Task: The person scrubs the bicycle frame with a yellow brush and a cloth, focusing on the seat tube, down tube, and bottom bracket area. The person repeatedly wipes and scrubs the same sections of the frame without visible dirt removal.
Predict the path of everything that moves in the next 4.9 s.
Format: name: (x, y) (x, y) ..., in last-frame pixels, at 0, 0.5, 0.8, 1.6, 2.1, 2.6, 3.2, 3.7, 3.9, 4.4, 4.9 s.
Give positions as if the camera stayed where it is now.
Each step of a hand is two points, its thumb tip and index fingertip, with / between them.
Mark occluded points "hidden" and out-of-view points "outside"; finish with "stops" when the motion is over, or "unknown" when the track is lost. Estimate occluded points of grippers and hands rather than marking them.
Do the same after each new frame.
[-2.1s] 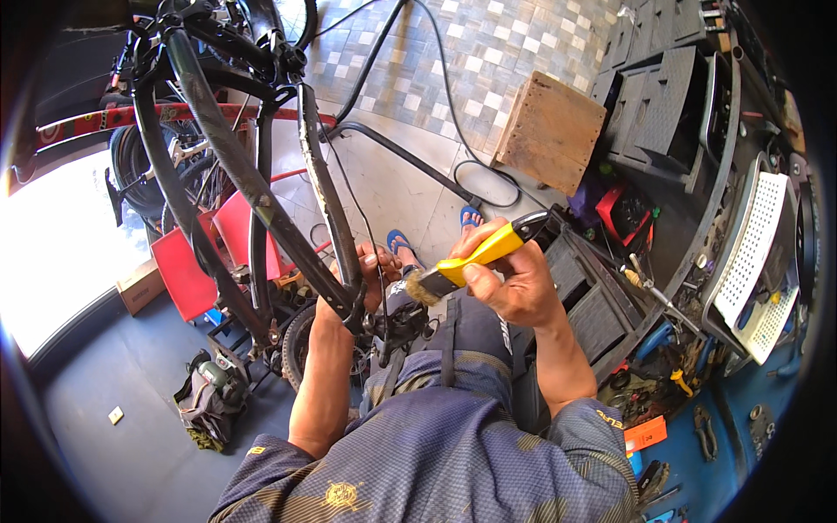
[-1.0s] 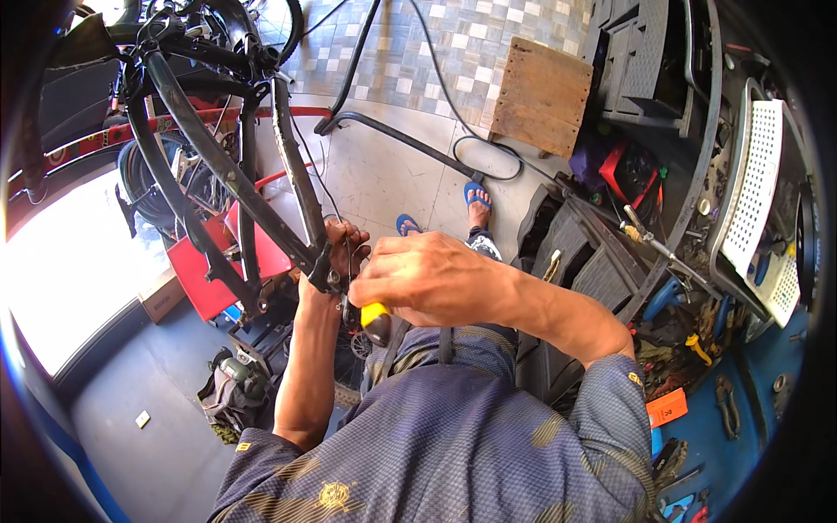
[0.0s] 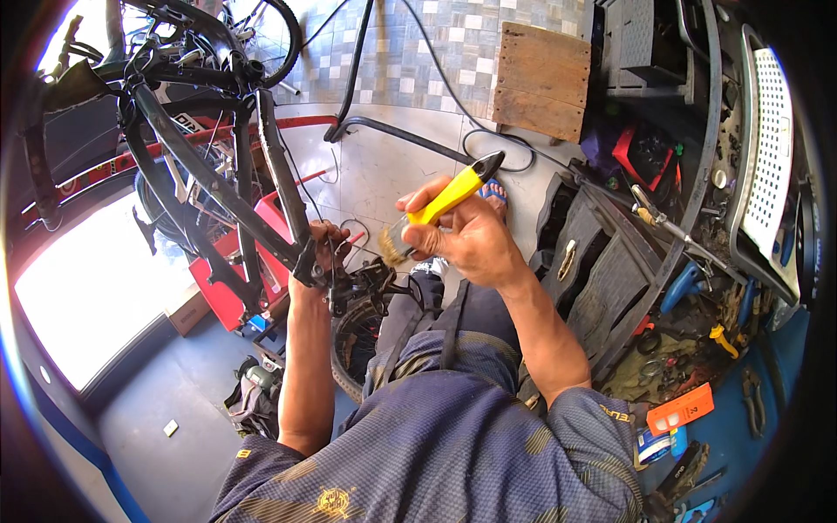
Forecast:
yellow-handled brush: (442, 204) (366, 242) (324, 296) outside stops
metal air blow gun with hose: (658, 218) (658, 218) (658, 218) (658, 218) (653, 173) (665, 207) (431, 349) (405, 362) (425, 327) (480, 263) (437, 280)
black rear derailleur: (362, 280) (340, 276) (355, 258) (392, 216) (377, 223) (363, 253) (371, 234) (366, 237) (368, 237) (363, 239) (363, 243)
left hand: (319, 225)/(323, 231) (322, 230)/(324, 231) (319, 224)/(327, 222) (352, 161)/(357, 164) (336, 176)/(352, 175) (365, 264)/(368, 248) (383, 245)/(377, 232) (380, 245)/(375, 233) (376, 243)/(374, 235) (371, 245)/(368, 236) (368, 248)/(364, 241)
right hand: (408, 231)/(407, 210) (330, 281)/(353, 261) (335, 292)/(336, 267) (667, 274)/(692, 265) (642, 161)/(646, 165) (616, 184)/(682, 148) (423, 346)/(447, 293) (391, 349)/(408, 327) (406, 324)/(422, 299) (429, 283)/(445, 249) (418, 276)/(437, 250)

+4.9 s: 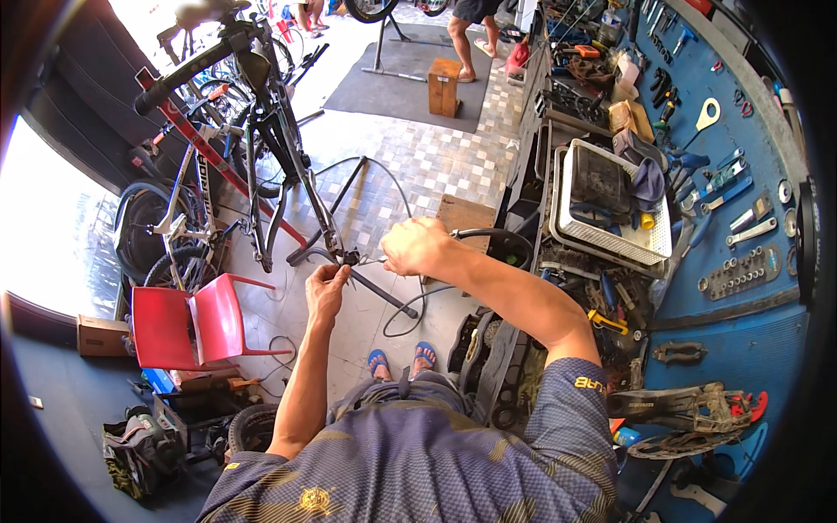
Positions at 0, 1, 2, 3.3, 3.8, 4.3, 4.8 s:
metal air blow gun with hose: (399, 254) (419, 291) (336, 307) (339, 294) (327, 293) (322, 281) (330, 270)
left hand: (348, 266)/(342, 271) (262, 228)/(258, 242) (215, 273)/(218, 271) (230, 300)/(233, 296) stops
right hand: (388, 255)/(398, 251) (416, 305)/(434, 302) (339, 314)/(353, 325) (336, 298)/(353, 309) (319, 302)/(343, 309) (315, 292)/(334, 303) (323, 280)/(341, 292)

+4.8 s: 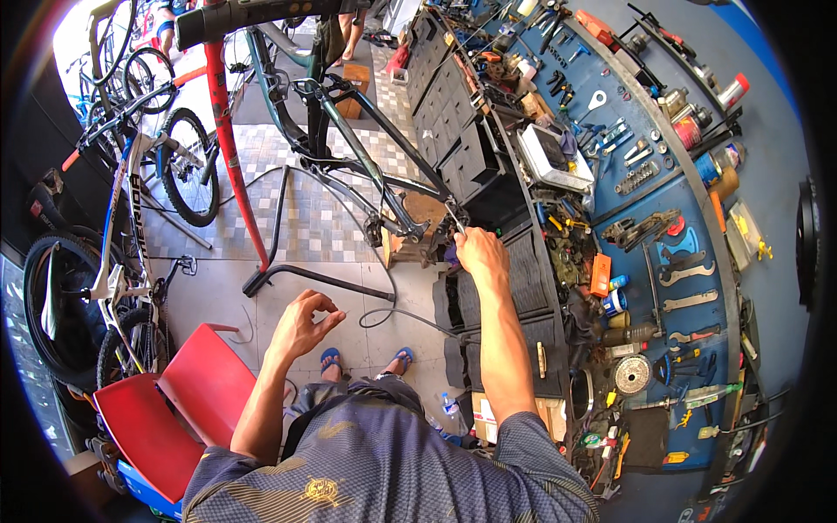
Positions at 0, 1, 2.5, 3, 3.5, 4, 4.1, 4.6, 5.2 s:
metal air blow gun with hose: (459, 226) (428, 198) (390, 167) (462, 260) (414, 234) (407, 242) (406, 241) (438, 266) (446, 260)
black brake caliper on a cable: (373, 231) (373, 231) (373, 231) (373, 231) (369, 229) (366, 229) (365, 229) (354, 228) (352, 226)
left hand: (345, 316)/(333, 313) (322, 318)/(312, 316) (286, 329)/(275, 331) (320, 306)/(306, 297) (383, 246)/(360, 209) (381, 246)/(357, 210) (381, 247)/(357, 211) (371, 246)/(348, 208) (369, 245)/(349, 206)
right hand: (458, 235)/(467, 242) (426, 205)/(435, 205) (385, 174)/(394, 172) (463, 274)/(468, 251) (410, 257)/(420, 250) (415, 252)/(420, 252) (407, 252)/(418, 250) (444, 281)/(451, 270) (450, 276)/(459, 271)

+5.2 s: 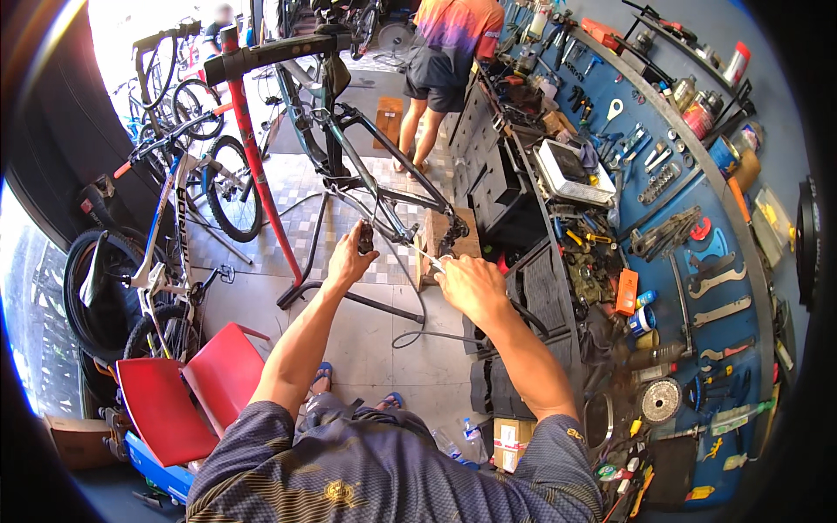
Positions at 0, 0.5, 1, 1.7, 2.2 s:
metal air blow gun with hose: (435, 263) (425, 256) (393, 203) (336, 226) (467, 340)
black brake caliper on a cable: (365, 238) (374, 239) (394, 245) (387, 254) (383, 259)
left hand: (377, 254)/(359, 219) (373, 257)/(366, 216) (381, 262)/(377, 220) (323, 323)/(323, 327) (332, 322)/(321, 344)
right hand: (438, 278)/(450, 274) (421, 272)/(438, 267) (390, 214)/(408, 218) (328, 236)/(343, 230) (464, 361)/(470, 352)

